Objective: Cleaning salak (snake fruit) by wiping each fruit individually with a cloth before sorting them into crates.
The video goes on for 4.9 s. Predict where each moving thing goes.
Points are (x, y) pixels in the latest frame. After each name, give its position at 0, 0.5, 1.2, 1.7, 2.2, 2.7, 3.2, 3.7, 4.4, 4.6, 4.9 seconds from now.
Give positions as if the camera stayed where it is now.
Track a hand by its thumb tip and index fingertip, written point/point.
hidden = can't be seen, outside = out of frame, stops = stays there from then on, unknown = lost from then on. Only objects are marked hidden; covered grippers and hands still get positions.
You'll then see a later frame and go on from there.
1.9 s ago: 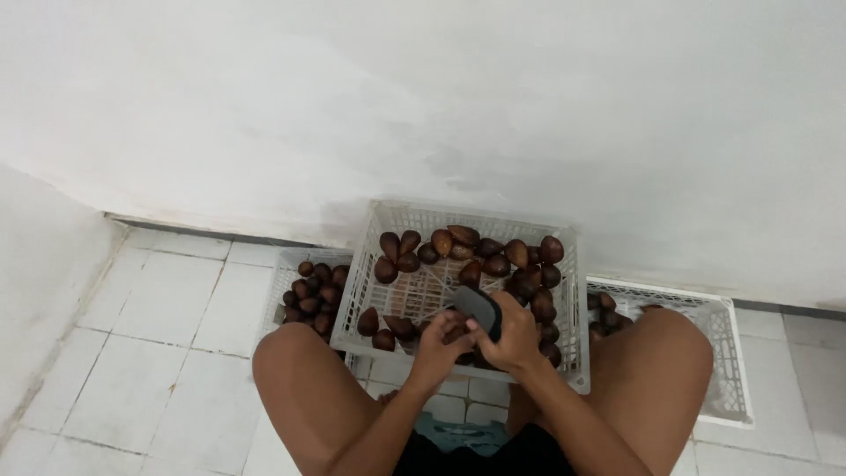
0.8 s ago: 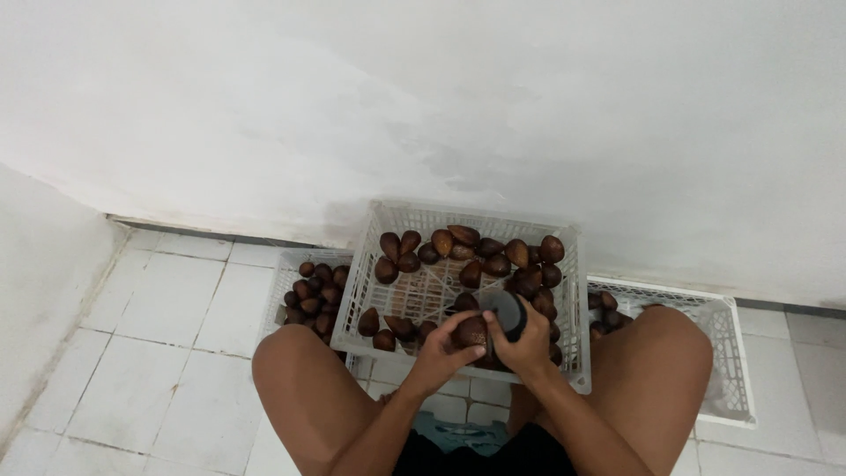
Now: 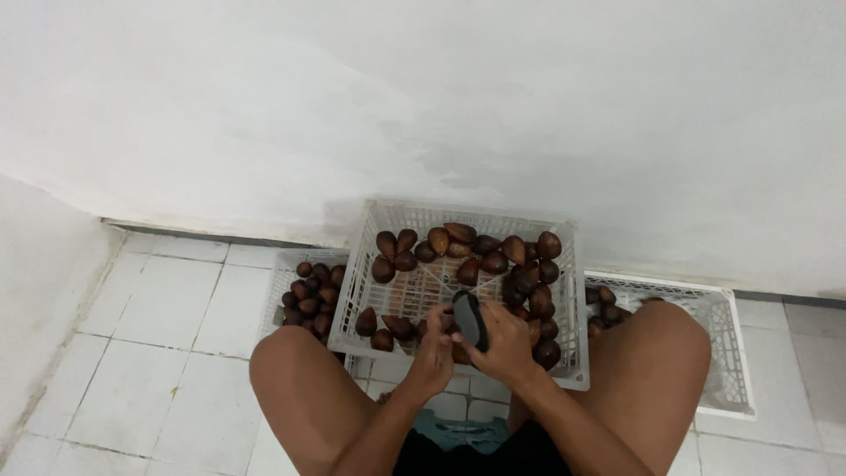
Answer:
folded grey cloth: (469, 320) (472, 318) (492, 300) (517, 289) (498, 290) (496, 288) (508, 284) (506, 294) (503, 298) (498, 307) (507, 295)
plump brown salak fruit: (449, 324) (451, 326) (458, 316) (445, 309) (448, 295) (450, 294) (448, 294) (444, 293) (449, 340) stops
left hand: (446, 337)/(460, 306) (436, 319)/(447, 298) (462, 320)/(454, 301) (432, 300)/(439, 291) (445, 306)/(434, 278) (454, 312)/(439, 281) (453, 311)/(437, 283) (448, 308)/(433, 283) (458, 305)/(459, 316) stops
right hand: (454, 337)/(469, 307) (446, 337)/(463, 317) (476, 306)/(487, 293) (509, 296)/(510, 277) (491, 300)/(499, 272) (486, 300)/(495, 268) (506, 293)/(511, 278) (523, 282)/(514, 275) (517, 304)/(514, 290) (516, 301)/(510, 286) (533, 292)/(522, 275)

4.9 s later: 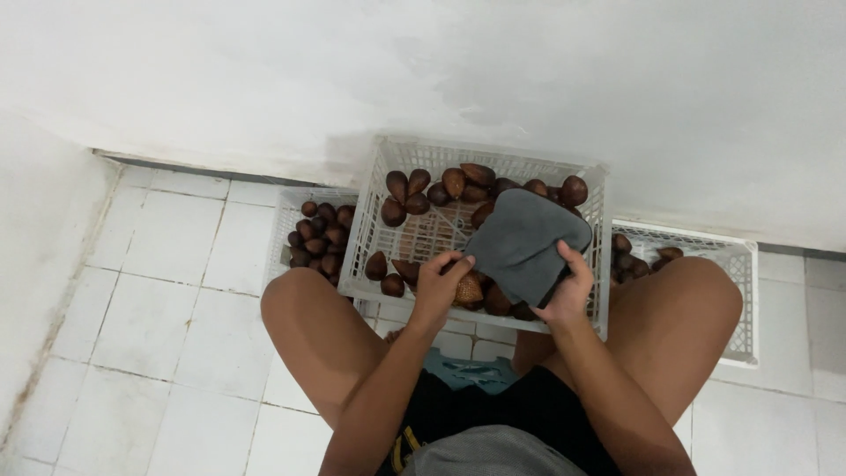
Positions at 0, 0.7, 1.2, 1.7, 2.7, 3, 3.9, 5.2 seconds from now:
folded grey cloth: (527, 243) (469, 271) (508, 259) (508, 250) (512, 249) (529, 236) (510, 263) (493, 272)
plump brown salak fruit: (465, 288) (465, 269) (465, 253) (462, 248) (453, 247) (458, 245) (465, 284) (461, 291)
left hand: (474, 259)/(469, 261) (460, 254)/(457, 237) (467, 257)/(458, 233) (454, 248)/(452, 229) (439, 244)/(441, 228) (455, 252)/(442, 227) (472, 253)/(462, 238) (482, 277)/(477, 277)
right hand: (557, 242)/(545, 223) (476, 308)/(462, 251) (506, 248)/(506, 236) (509, 229)/(525, 233) (525, 241)/(538, 228) (531, 250)/(542, 222) (547, 233)/(532, 230) (494, 286)/(489, 260)

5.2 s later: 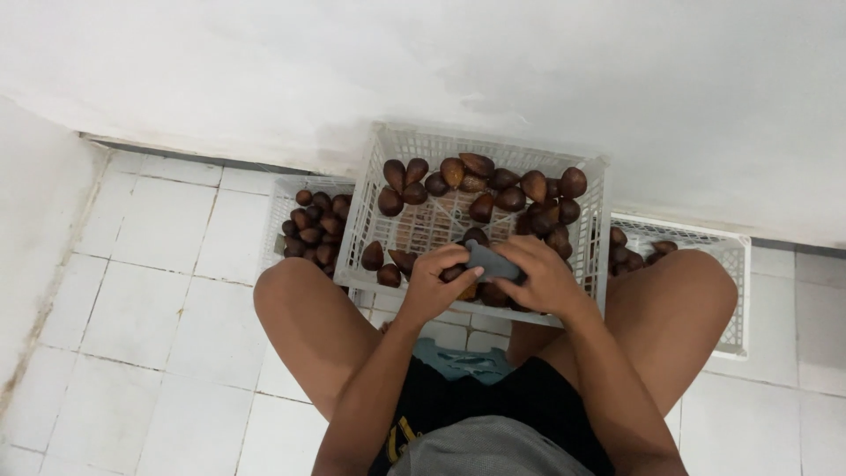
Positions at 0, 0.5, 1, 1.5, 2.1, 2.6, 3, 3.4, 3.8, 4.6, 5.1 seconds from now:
folded grey cloth: (492, 262) (504, 263) (490, 243) (517, 236) (518, 234) (507, 243) (505, 253) (528, 234) (512, 250) (534, 234) (494, 247)
plump brown salak fruit: (460, 280) (466, 267) (459, 245) (465, 240) (469, 238) (474, 240) (475, 251) (483, 248) (482, 254) (485, 248) (467, 246)
left hand: (481, 266)/(476, 266) (463, 247)/(468, 230) (469, 257)/(461, 222) (467, 251)/(452, 224) (468, 251)/(454, 222) (474, 257)/(458, 227) (481, 272)/(463, 238) (483, 267)/(465, 237) (488, 273)/(473, 241) (483, 268)/(466, 238) (468, 257)/(452, 237)
right hand: (492, 276)/(489, 249) (509, 265)/(501, 230) (506, 249)/(468, 233) (529, 239)/(527, 198) (533, 224)/(538, 206) (542, 231)/(525, 212) (507, 256)/(514, 224) (536, 227)/(543, 208) (508, 253)/(519, 225) (546, 221)/(549, 207) (481, 272)/(499, 220)

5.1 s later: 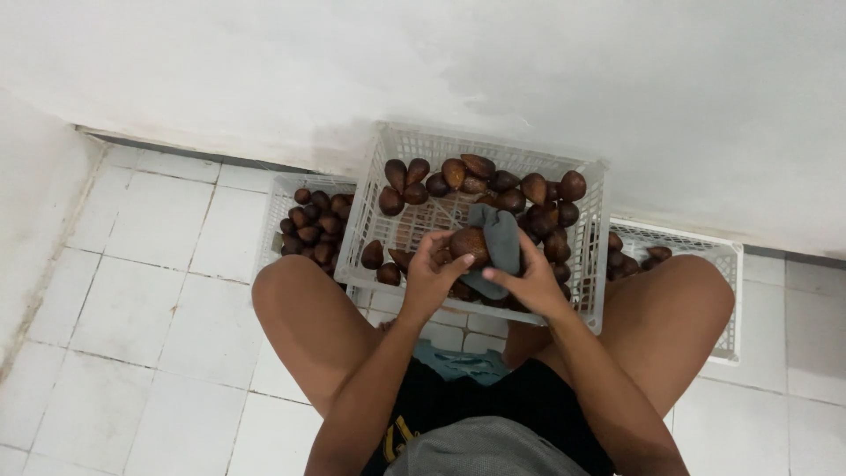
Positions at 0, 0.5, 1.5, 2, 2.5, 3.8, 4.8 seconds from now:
folded grey cloth: (496, 247) (506, 245) (482, 260) (453, 253) (342, 235) (333, 288) (342, 259)
plump brown salak fruit: (469, 246) (473, 245) (445, 273) (430, 265) (320, 233) hidden hidden
left hand: (471, 256)/(454, 237) (471, 260)/(452, 237) (458, 290)/(434, 255) (427, 281)/(423, 250) (279, 230)/(279, 217) (226, 235)/(220, 224) (339, 235)/(343, 228)
right hand: (482, 272)/(500, 221) (533, 238)/(512, 225) (503, 232)/(483, 228) (464, 230)/(449, 227) (326, 232)/(338, 218) (323, 298)/(344, 281) (339, 259)/(347, 232)

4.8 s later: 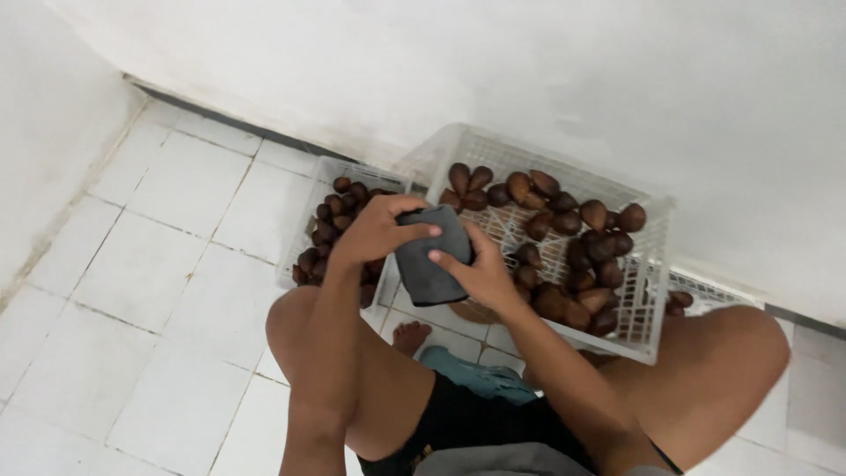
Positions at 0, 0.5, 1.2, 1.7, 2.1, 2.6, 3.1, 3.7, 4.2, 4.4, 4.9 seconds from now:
folded grey cloth: (432, 254) (608, 255) (687, 229) (688, 231) (587, 255) (631, 249) (600, 265) (592, 254) stops
tapered brown salak fruit: (538, 226) (538, 226) (545, 224) (562, 228) (555, 273) (590, 265) (573, 266) (565, 257) (563, 259) (541, 259) (587, 269)
left hand: (440, 229)/(441, 224) (541, 248)/(548, 248) (559, 232)/(536, 223) (574, 239)/(566, 217) (581, 272)/(584, 256) (594, 278)/(593, 253) (588, 276)/(584, 250) (575, 264)/(566, 239) (570, 269)/(562, 247) (571, 271)/(565, 259) (601, 280)/(598, 253)
right hand: (428, 253)/(435, 228) (604, 259)/(611, 235) (707, 222)/(701, 217) (718, 218)/(714, 212) (588, 264)/(590, 236) (689, 228)/(646, 224) (594, 261)/(605, 238) (618, 239)/(605, 231) (610, 252)/(611, 237) (587, 273)/(586, 243) (618, 242)/(603, 237)

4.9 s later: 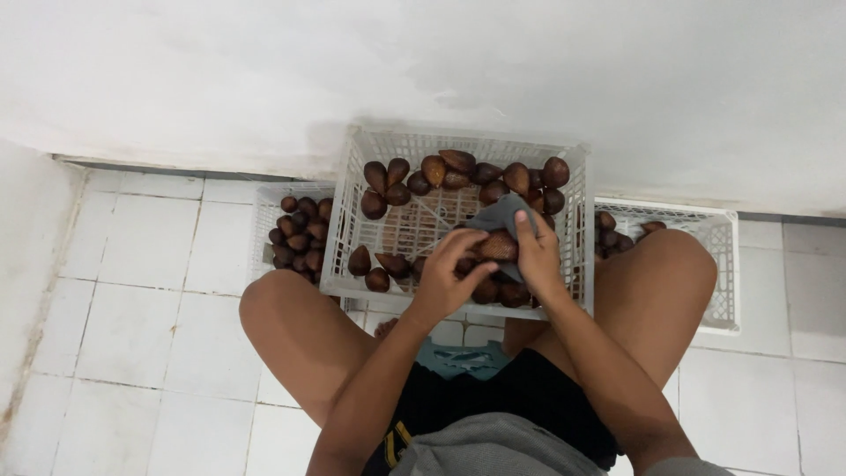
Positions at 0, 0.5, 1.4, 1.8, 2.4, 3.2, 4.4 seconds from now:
folded grey cloth: (506, 225) (485, 249) (495, 234) (494, 234) (502, 231) (499, 232) (495, 235)
tapered brown salak fruit: (497, 246) (488, 242) (472, 234) stops
left hand: (496, 261)/(488, 234) (471, 249)/(486, 261) (474, 247)/(462, 225) (471, 241)/(461, 222) (461, 236)/(459, 218) (468, 242)/(460, 226) (476, 248)/(465, 220)
right hand: (520, 211)/(511, 207) (483, 273)/(493, 234) (504, 216)/(506, 203) (508, 217)/(506, 203) (510, 217)/(511, 202) (499, 222)/(503, 207) (502, 222)/(498, 208)

